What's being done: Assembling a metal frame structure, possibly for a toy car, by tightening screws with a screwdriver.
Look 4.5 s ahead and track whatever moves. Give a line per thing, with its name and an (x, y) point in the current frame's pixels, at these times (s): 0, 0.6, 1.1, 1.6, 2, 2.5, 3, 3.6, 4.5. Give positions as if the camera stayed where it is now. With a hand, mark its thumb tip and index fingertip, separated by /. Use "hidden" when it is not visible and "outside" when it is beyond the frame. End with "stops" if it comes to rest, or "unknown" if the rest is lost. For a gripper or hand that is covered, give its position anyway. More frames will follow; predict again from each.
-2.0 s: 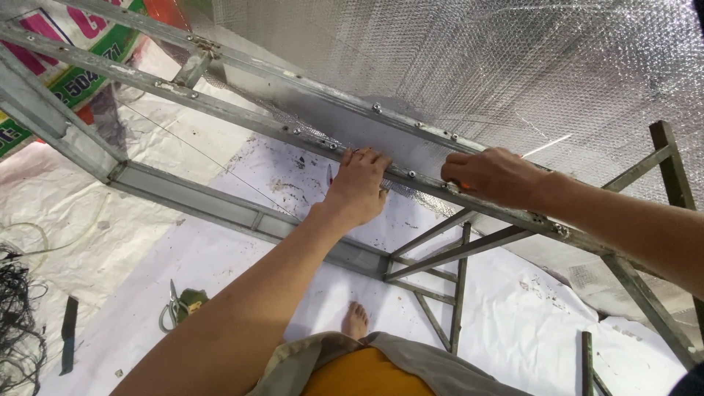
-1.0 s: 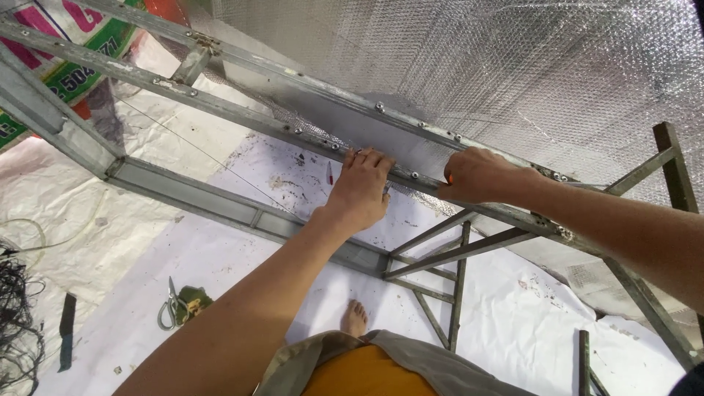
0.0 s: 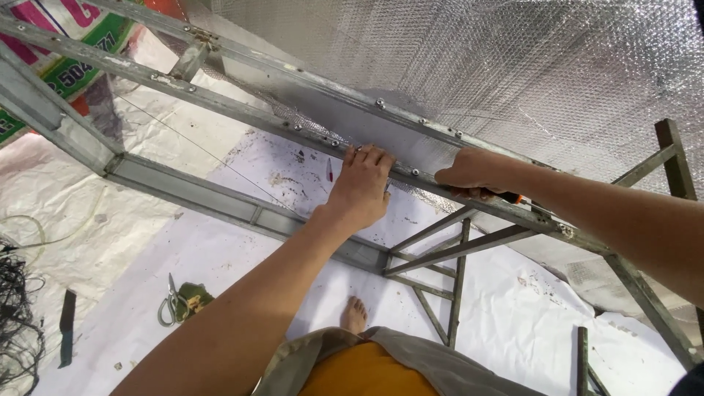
orange and black screwdriver: (510, 197) (511, 156) (494, 190) (493, 196) (504, 139) (488, 198) (509, 151) (525, 196) (525, 187)
right hand: (439, 181)/(458, 197) (443, 192)/(460, 189) (446, 182)/(458, 191) (443, 187)/(453, 193) (451, 187)/(453, 182) (449, 180)/(453, 194) (444, 185)/(465, 188) (443, 179)/(455, 200) (445, 178)/(461, 194)

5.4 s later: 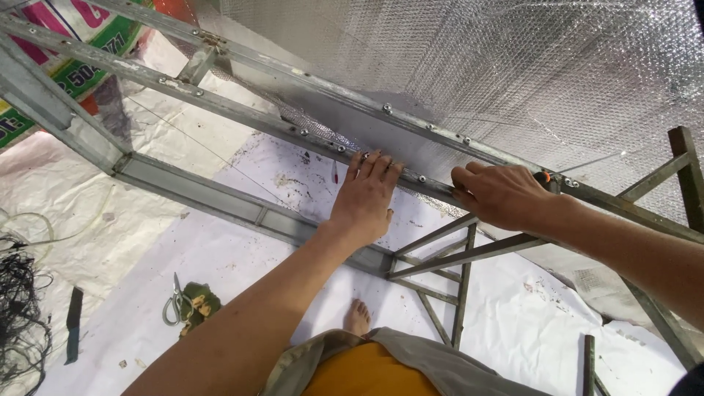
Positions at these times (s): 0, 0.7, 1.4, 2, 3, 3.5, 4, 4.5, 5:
orange and black screwdriver: (540, 178) (526, 200) (505, 205) (505, 208) (503, 209) (509, 209) (508, 207) (508, 208) (513, 216)

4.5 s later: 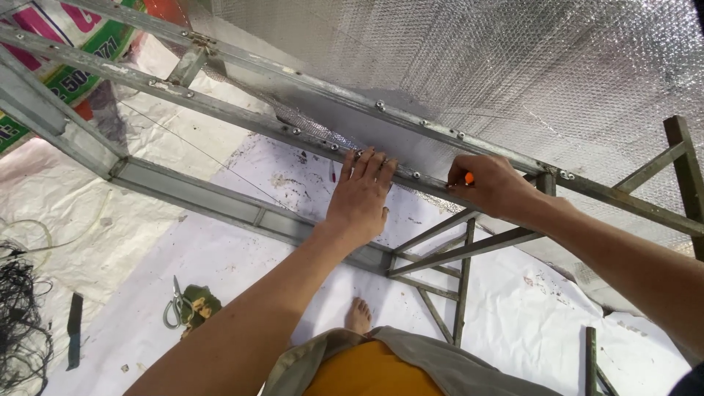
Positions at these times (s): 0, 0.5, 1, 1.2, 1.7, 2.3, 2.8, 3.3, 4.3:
orange and black screwdriver: (503, 202) (509, 211) (508, 206) (505, 206) (511, 213) (517, 207) (516, 214) (548, 176) (481, 130)
small silver screw: (451, 187) hidden hidden hidden hidden (461, 164) (448, 169) (422, 174) hidden
left hand: (382, 210)/(394, 165) (383, 211)/(394, 166) (383, 211)/(395, 165) (383, 211)/(395, 165) (383, 211)/(394, 164) (383, 210)/(396, 164) (413, 146)/(430, 163) (385, 138)/(444, 166) (375, 156)/(380, 172)
right hand: (455, 191)/(452, 183) (453, 188)/(456, 182) (454, 190)/(459, 184) (458, 191)/(457, 182) (452, 191)/(460, 183) (469, 165)/(462, 156) (461, 167)/(457, 168) (530, 99)/(514, 106) (544, 37)/(502, 71)

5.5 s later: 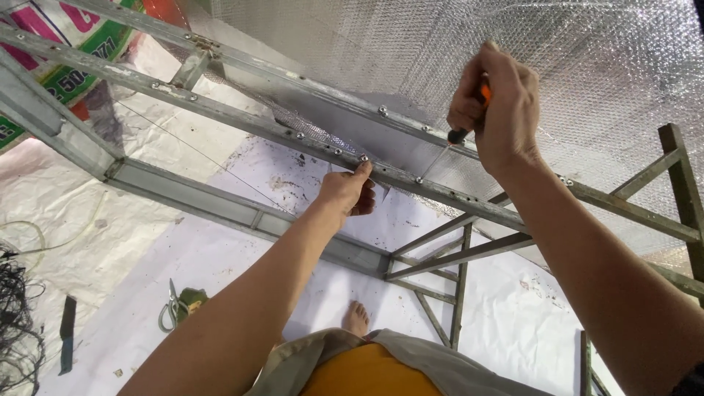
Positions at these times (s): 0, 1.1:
left hand: (371, 161)/(372, 185) (469, 136)/(449, 145)
right hand: (483, 51)/(466, 91) (465, 78)/(455, 73)

